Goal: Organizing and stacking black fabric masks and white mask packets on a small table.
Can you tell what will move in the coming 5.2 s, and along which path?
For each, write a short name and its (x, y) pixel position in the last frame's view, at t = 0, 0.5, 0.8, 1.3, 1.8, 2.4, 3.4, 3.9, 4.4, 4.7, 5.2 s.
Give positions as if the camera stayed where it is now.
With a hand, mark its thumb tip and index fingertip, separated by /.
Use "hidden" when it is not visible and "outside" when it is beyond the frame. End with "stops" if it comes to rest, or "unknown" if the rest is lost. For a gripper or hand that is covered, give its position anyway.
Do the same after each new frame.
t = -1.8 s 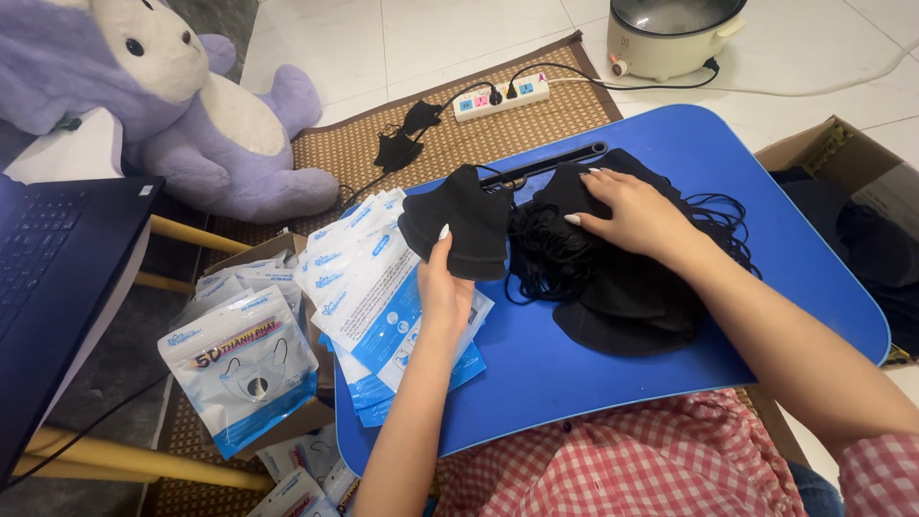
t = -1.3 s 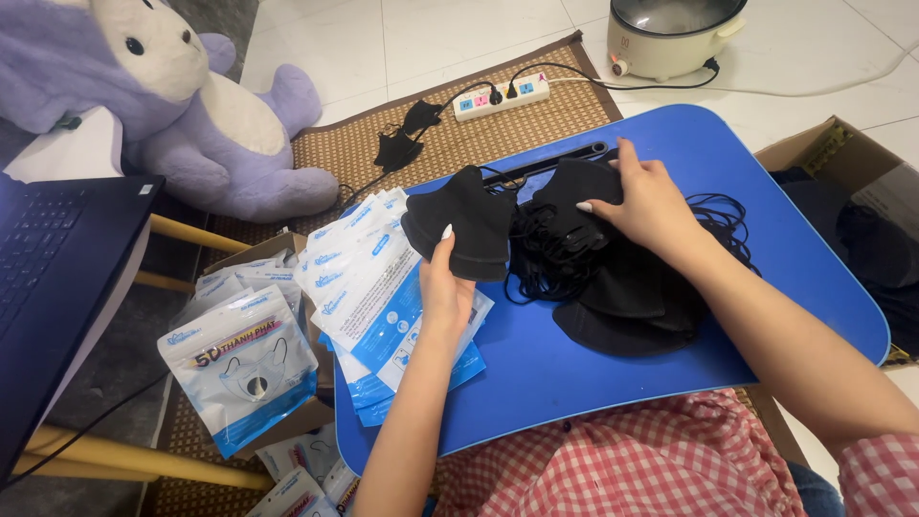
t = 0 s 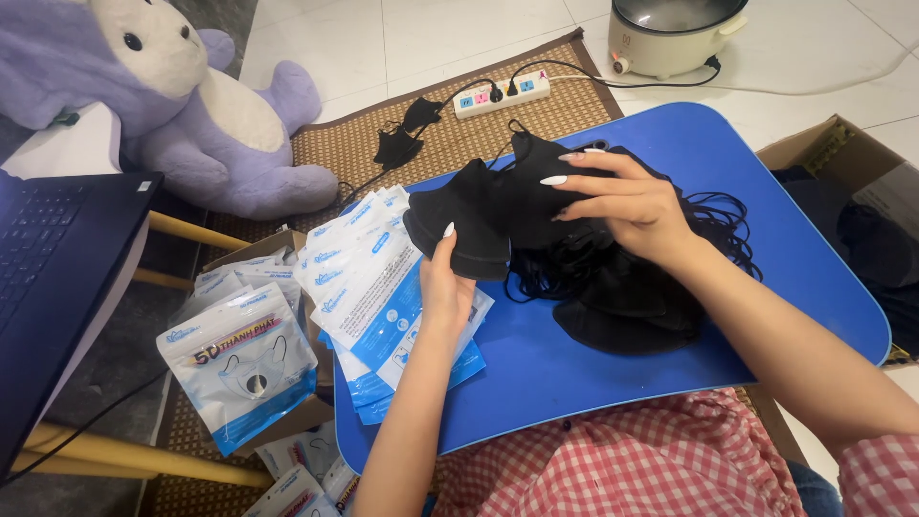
stack of black fabric masks: (459, 221) (466, 223) (468, 223) (469, 223) (511, 255) (444, 224) (450, 224) stops
black fabric mask: (534, 190) (549, 174) (554, 158) (555, 209) (537, 260) (448, 218) (453, 220) stops
black fabric mask: hidden hidden hidden hidden hidden (580, 195) (580, 195) (582, 193) (583, 190) (586, 196) (598, 158)
left hand: (453, 225)/(446, 225) (458, 225)/(450, 226) (460, 226)/(452, 226) (467, 222)/(462, 224) (523, 245)/(522, 248) (432, 216)/(424, 232) (437, 219)/(430, 230) (439, 217)/(430, 228) (444, 217)/(433, 229) stops
right hand: (583, 189)/(559, 216) (596, 170)/(589, 161) (607, 153)/(612, 141) (591, 174)/(578, 165) (552, 217)/(543, 209) (577, 227)/(599, 165) (582, 228)/(594, 163) (584, 225)/(598, 154) (588, 223)/(596, 176) (597, 179)/(596, 169) (645, 112)/(582, 149)

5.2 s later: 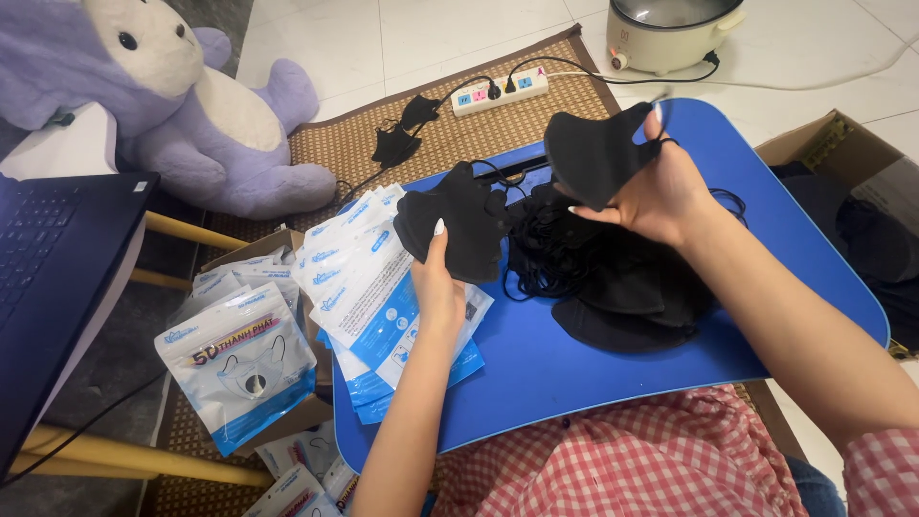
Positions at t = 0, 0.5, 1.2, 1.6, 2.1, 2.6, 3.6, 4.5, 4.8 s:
stack of black fabric masks: (454, 224) (476, 234) (438, 222) (443, 223) (446, 225) (448, 225) (467, 232) (449, 222) (449, 223)
black fabric mask: (596, 154) (544, 221) (441, 218) (445, 219) (449, 221) (451, 221) hidden hidden hidden
black fabric mask: hidden hidden (576, 199) (581, 194) (584, 191) (578, 186) (498, 212) (449, 217) (449, 217)
left hand: (445, 214)/(433, 229) (476, 216)/(467, 232) (437, 216)/(420, 233) (438, 223)/(422, 237) (442, 220)/(427, 234) (443, 222)/(428, 233) (457, 211)/(455, 224) (456, 213)/(434, 226) (457, 215)/(433, 228)
right hand: (643, 107)/(580, 145) (554, 214)/(547, 210) (590, 176)/(587, 153) (579, 211)/(610, 169) (592, 201)/(610, 161) (597, 172)/(592, 151) (542, 229)/(548, 233) (587, 209)/(609, 171) (586, 210)/(603, 169)

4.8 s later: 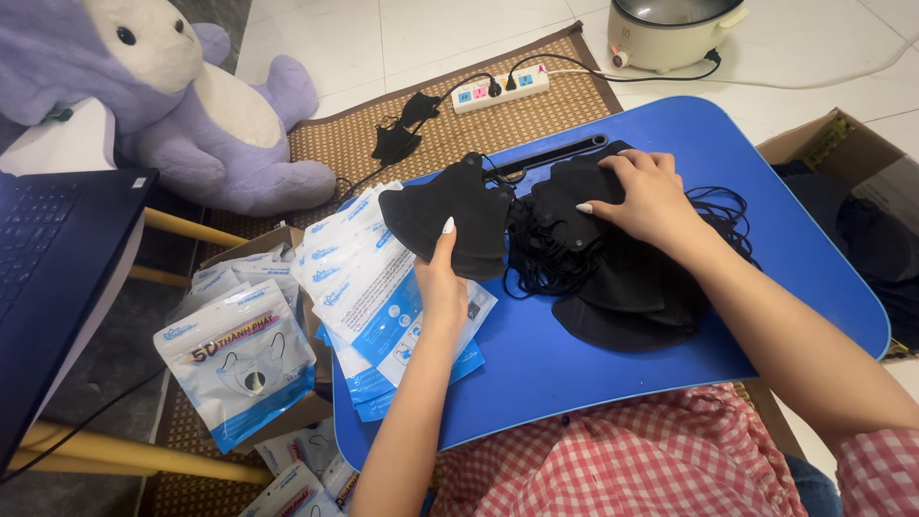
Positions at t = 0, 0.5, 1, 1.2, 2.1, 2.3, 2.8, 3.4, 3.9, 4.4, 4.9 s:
stack of black fabric masks: (449, 220) (449, 220) (449, 221) (450, 220) (465, 222) (470, 220) (499, 229) (499, 230) (511, 237) (493, 237) (489, 232)
black fabric mask: (580, 197) (580, 197) (585, 193) (586, 187) (497, 208) (483, 217) hidden hidden hidden hidden hidden
left hand: (457, 212)/(433, 225) (456, 214)/(434, 226) (457, 214)/(433, 227) (458, 215)/(435, 227) (464, 208)/(461, 225) (480, 215)/(462, 215) (509, 240)/(501, 226) (502, 233)/(491, 221) (519, 246)/(510, 214) (514, 243)/(495, 209) (484, 219)/(484, 219)
right hand: (587, 208)/(604, 166) (588, 209)/(602, 170) (600, 200)/(618, 166) (608, 160)/(616, 156) (524, 234)/(521, 233) (519, 244)/(521, 239) (526, 228)/(515, 196) (540, 214)/(545, 185) (493, 284)/(510, 179) (507, 229)/(493, 188) (522, 204)/(513, 187)

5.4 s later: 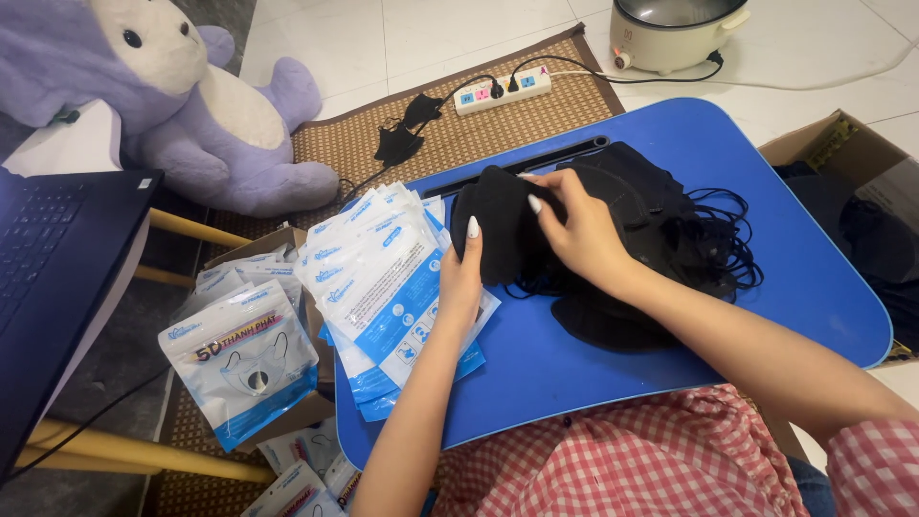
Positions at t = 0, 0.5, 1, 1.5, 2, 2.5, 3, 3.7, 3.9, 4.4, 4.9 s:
stack of black fabric masks: (500, 224) (487, 221) (504, 242) (451, 219) (485, 225) (489, 226) (497, 230) (469, 205) (476, 205) (486, 210) (483, 212)
left hand: (473, 218)/(479, 220) (494, 229)/(480, 212) (516, 248)/(503, 219) (440, 216)/(437, 205) (471, 253)/(459, 213) (476, 256)/(471, 224) (478, 260)/(472, 229) (471, 222)/(460, 205) (484, 224)/(476, 205) (497, 233)/(486, 202) (486, 230)/(484, 200)
right hand: (537, 204)/(537, 183) (521, 227)/(516, 165) (474, 276)/(475, 215) (521, 219)/(529, 188) (516, 242)/(514, 223) (522, 258)/(528, 240) (527, 254)/(532, 218) (535, 207)/(538, 168) (505, 247)/(494, 206) (507, 252)/(504, 196) (521, 230)/(512, 186)

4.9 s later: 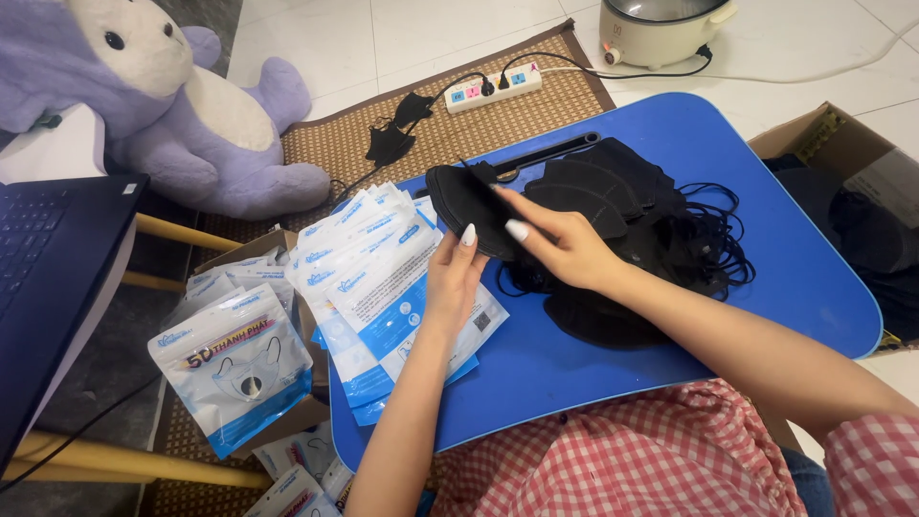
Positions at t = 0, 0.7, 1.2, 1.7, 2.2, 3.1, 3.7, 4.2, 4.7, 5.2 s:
left hand: (477, 229)/(474, 199) (463, 227)/(469, 196) (464, 229)/(473, 199) (468, 231)/(471, 202) (459, 229)/(471, 200) (470, 231)/(472, 201) (462, 229)/(471, 200) (453, 226)/(474, 200) stops
right hand: (512, 229)/(502, 184) (537, 207)/(530, 154) (526, 220)/(526, 157) (535, 209)/(527, 154) (543, 206)/(532, 155) (530, 222)/(523, 164) (545, 209)/(525, 157) (541, 210)/(527, 157) (515, 240)/(522, 163) (543, 214)/(534, 155)

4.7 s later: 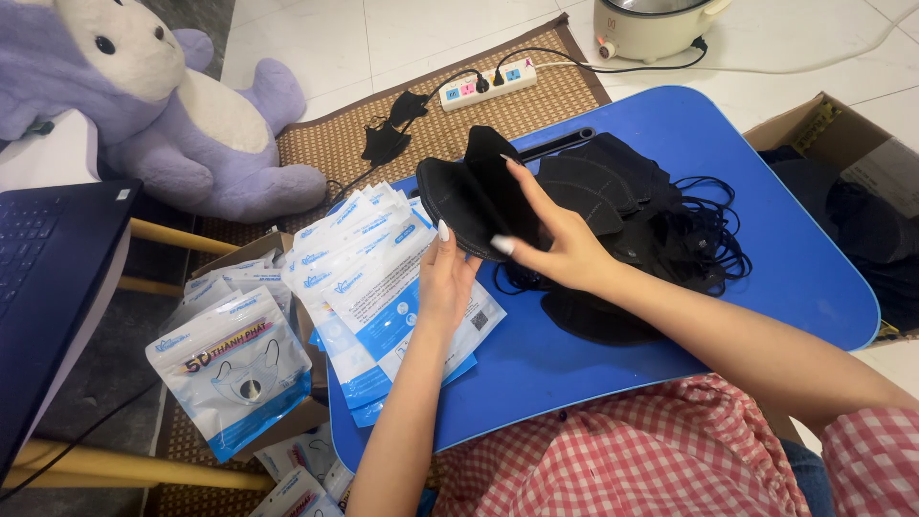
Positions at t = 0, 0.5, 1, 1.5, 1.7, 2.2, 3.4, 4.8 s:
right hand: (509, 239)/(514, 161) (537, 212)/(526, 152) (505, 247)/(518, 156) (532, 212)/(518, 158) (533, 214)/(519, 158) (499, 253)/(513, 158) (505, 248)/(513, 162) (530, 222)/(516, 161)

